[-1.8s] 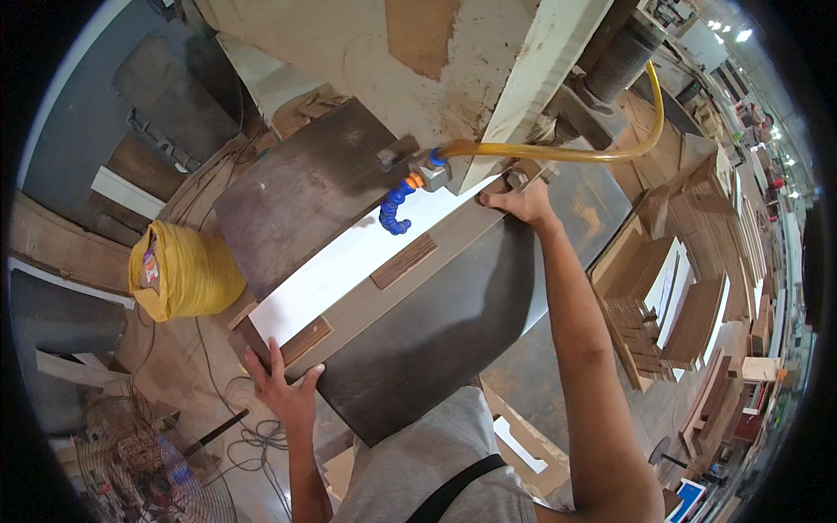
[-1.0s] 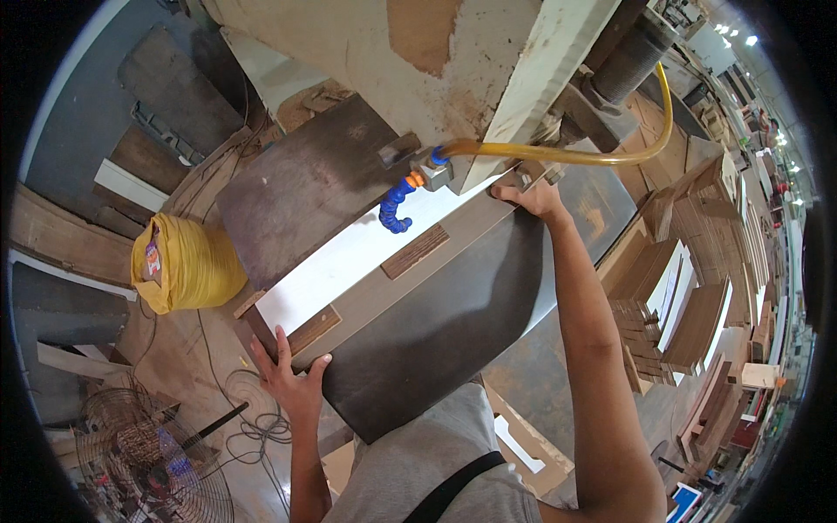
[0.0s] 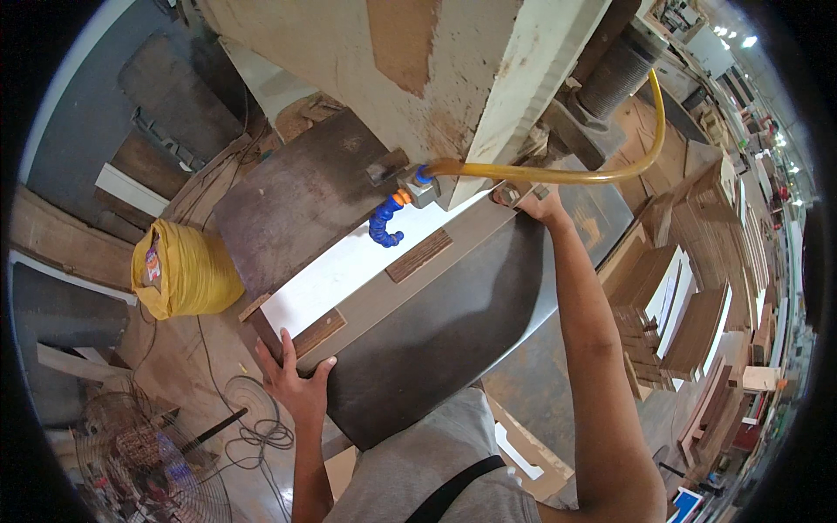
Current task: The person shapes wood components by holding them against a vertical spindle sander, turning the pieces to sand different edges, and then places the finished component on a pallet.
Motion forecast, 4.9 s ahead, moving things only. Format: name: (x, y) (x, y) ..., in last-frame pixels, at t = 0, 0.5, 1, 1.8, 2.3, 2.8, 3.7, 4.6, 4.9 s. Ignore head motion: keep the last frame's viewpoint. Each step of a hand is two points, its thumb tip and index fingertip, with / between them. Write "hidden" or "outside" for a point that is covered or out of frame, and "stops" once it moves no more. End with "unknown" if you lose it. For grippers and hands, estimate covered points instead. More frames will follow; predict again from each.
white laminated wood board: (383, 246) (384, 245) (385, 247) (394, 246) (390, 248) (401, 244) (408, 228) stops
brown wooden jig with stop blocks: (425, 265) (426, 264) (436, 260) (446, 256) (441, 255) (454, 251) (434, 256) stops
left hand: (329, 364)/(281, 333) (331, 364)/(284, 332) (341, 360)/(291, 330) (350, 355)/(300, 325) (348, 357)/(297, 329) (359, 350)/(307, 320) (363, 336)/(312, 304) (367, 336)/(317, 302) (369, 334)/(320, 300)
right hand: (497, 204)/(506, 169) (499, 204)/(504, 174) (514, 195)/(511, 180) (524, 192)/(520, 174) (514, 189)/(517, 175) (528, 185)/(536, 165) (428, 265)/(450, 216) (437, 255)/(453, 220) (439, 255)/(454, 219)

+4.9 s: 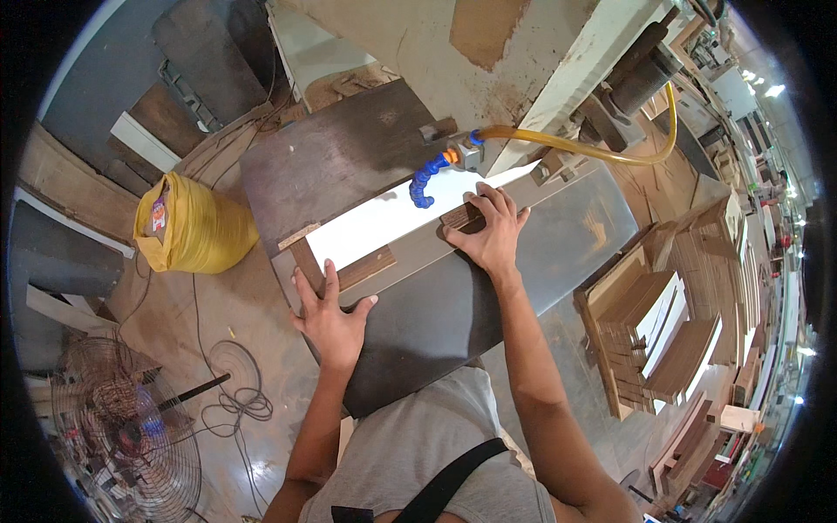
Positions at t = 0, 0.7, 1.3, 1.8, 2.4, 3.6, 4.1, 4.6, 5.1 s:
white laminated wood board: (429, 201) (436, 199) (441, 199) (446, 198) (450, 199) (455, 198) (458, 197) stops
brown wooden jig with stop blocks: (442, 234) (450, 231) (455, 231) (458, 231) (463, 230) (470, 227) (473, 227) (477, 226) (481, 222)
left hand: (370, 302)/(327, 261) (378, 299)/(335, 258) (385, 297)/(342, 256) (391, 295)/(347, 255) (396, 294)/(353, 254) (407, 290)/(365, 252) unknown
right hand: (449, 234)/(469, 202) (456, 230)/(476, 200) (462, 228)/(480, 198) (465, 226)/(484, 197) (470, 225)/(487, 196) (479, 222)/(496, 192) (481, 221)/(499, 192) (486, 218)/(505, 190) (489, 216)/(506, 186)

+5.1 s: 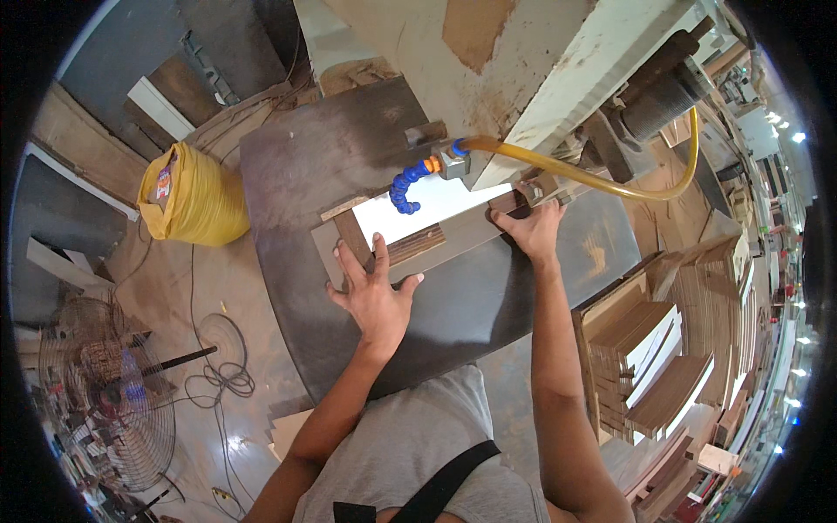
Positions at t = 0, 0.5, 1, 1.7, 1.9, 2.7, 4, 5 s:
white laminated wood board: (468, 196) (473, 197) (476, 199) (480, 199) (483, 198) (484, 199) (493, 189) (505, 198)
brown wooden jig with stop blocks: (484, 222) (489, 220) (493, 219) (498, 218) (501, 217) (506, 216) (510, 218) (513, 230)
left hand: (417, 279)/(378, 237) (422, 278)/(385, 235) (428, 278)/(390, 235) (429, 277)/(396, 234) (432, 276)/(400, 233) (442, 271)/(410, 230) (448, 263)/(417, 221) (448, 263)/(421, 215)
right hand: (493, 217)/(516, 188) (498, 216)/(524, 183) (505, 213)/(531, 185) (509, 210)/(528, 184) (513, 209)/(529, 185) (516, 210)/(532, 184) (527, 207)/(547, 188) (531, 223)/(548, 203)

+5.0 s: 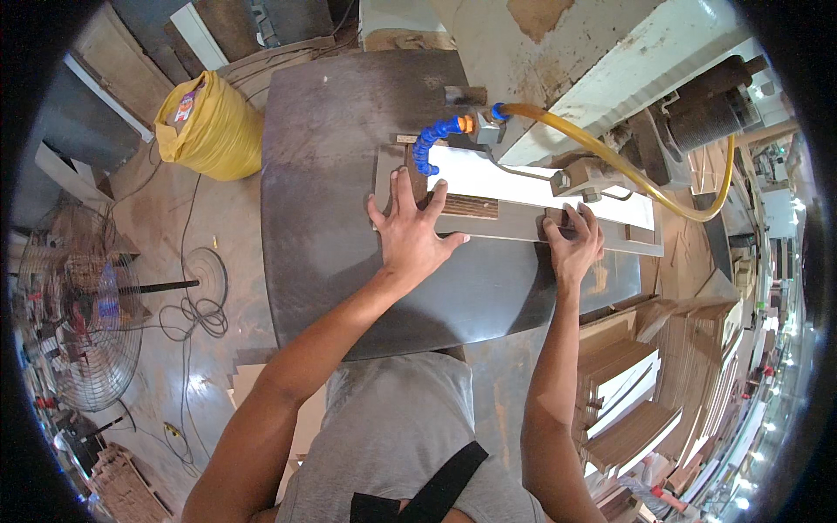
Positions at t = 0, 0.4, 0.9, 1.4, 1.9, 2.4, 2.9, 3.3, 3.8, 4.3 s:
white laminated wood board: (530, 191) (531, 196) (530, 200) (532, 204) (532, 207) (521, 242) (468, 259) (459, 259) (460, 256) (461, 249)
brown wooden jig with stop blocks: (530, 225) (530, 230) (526, 234) (526, 239) (524, 240) (503, 271) (465, 293) (450, 292) (438, 289) (437, 285)
thin white offcut strip: (536, 173) (538, 175) (538, 175) (593, 191) (593, 191) (593, 191) (573, 193) (646, 188) (507, 375) hidden
left hand: (459, 240)/(443, 185) (457, 242)/(444, 186) (455, 244)/(444, 188) (452, 245)/(443, 188) (451, 244)/(444, 187) (411, 271)/(404, 209) (339, 300)/(320, 241) (328, 303)/(307, 239) (322, 296)/(295, 230) (324, 289)/(298, 225)
right hand: (547, 224)/(567, 209) (546, 230)/(568, 215) (544, 237)/(565, 223) (543, 242)/(565, 229) (543, 246)/(565, 234) (510, 276)/(539, 264) (594, 219)/(605, 197) (641, 248)/(645, 248) (492, 387)/(485, 392) (611, 332)/(605, 338)

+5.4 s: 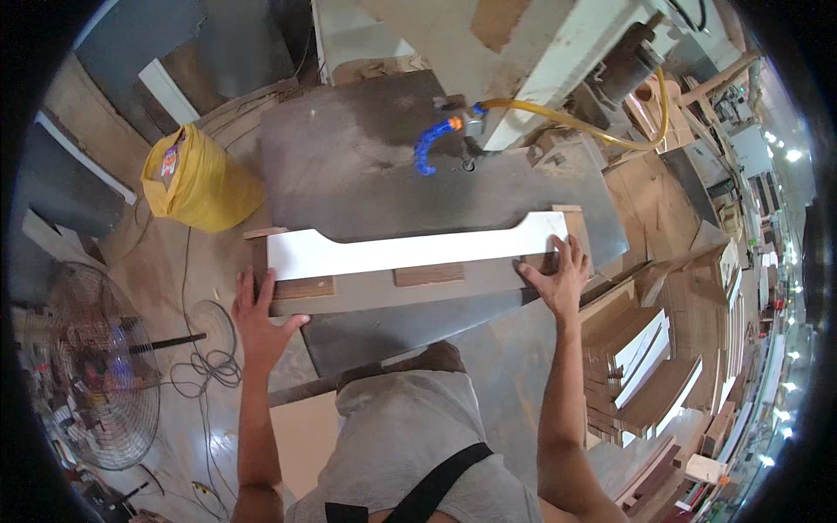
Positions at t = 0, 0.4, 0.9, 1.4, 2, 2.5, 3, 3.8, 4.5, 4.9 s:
white laminated wood board: (422, 250) (383, 260) (406, 271) (441, 285) (459, 281) (462, 280) (464, 280) (460, 271) (425, 207) (477, 181)
brown wooden jig with stop blocks: (428, 285) (404, 287) (436, 287) (473, 292) (491, 285) (495, 283) (496, 281) (492, 272) (457, 225) (488, 211)
left hand: (305, 321)/(274, 272) (304, 370)/(261, 339) (374, 405)/(326, 396) (444, 423)/(406, 421) (475, 426)/(439, 426) (476, 428)/(442, 426) (477, 428)/(445, 427) (474, 421)/(438, 419) (365, 334)/(337, 305) (365, 241)/(347, 200)
right hand: (523, 268)/(558, 240) (488, 230)/(510, 192) (485, 201)/(489, 164) (497, 190)/(490, 152) (501, 182)/(488, 146) (503, 180)/(488, 143) (504, 176)/(488, 140) (504, 172)/(490, 142) (526, 162)/(532, 137) (569, 201)/(587, 181)

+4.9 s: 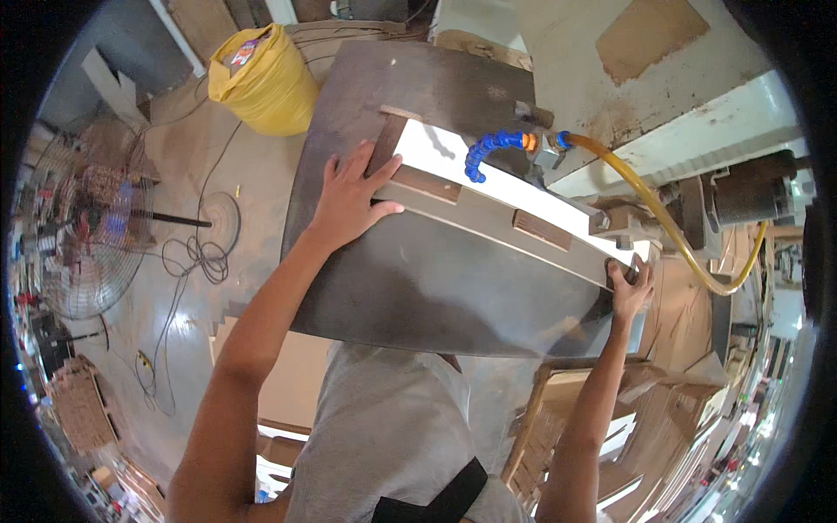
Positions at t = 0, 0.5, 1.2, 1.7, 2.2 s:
white laminated wood board: (536, 201) (559, 250) (549, 275) (544, 280) (511, 283)
brown wooden jig with stop blocks: (532, 237) (537, 276) (520, 297) (515, 301) (485, 307)
left hand: (397, 208)/(398, 158) (445, 186)/(462, 144) (452, 187)/(464, 148) (452, 185)/(480, 148) (400, 198)/(415, 150)
right hand: (611, 266)/(638, 255) (589, 351)/(615, 358) (556, 387)/(578, 401) (546, 395)/(568, 411) (531, 393)/(564, 404)

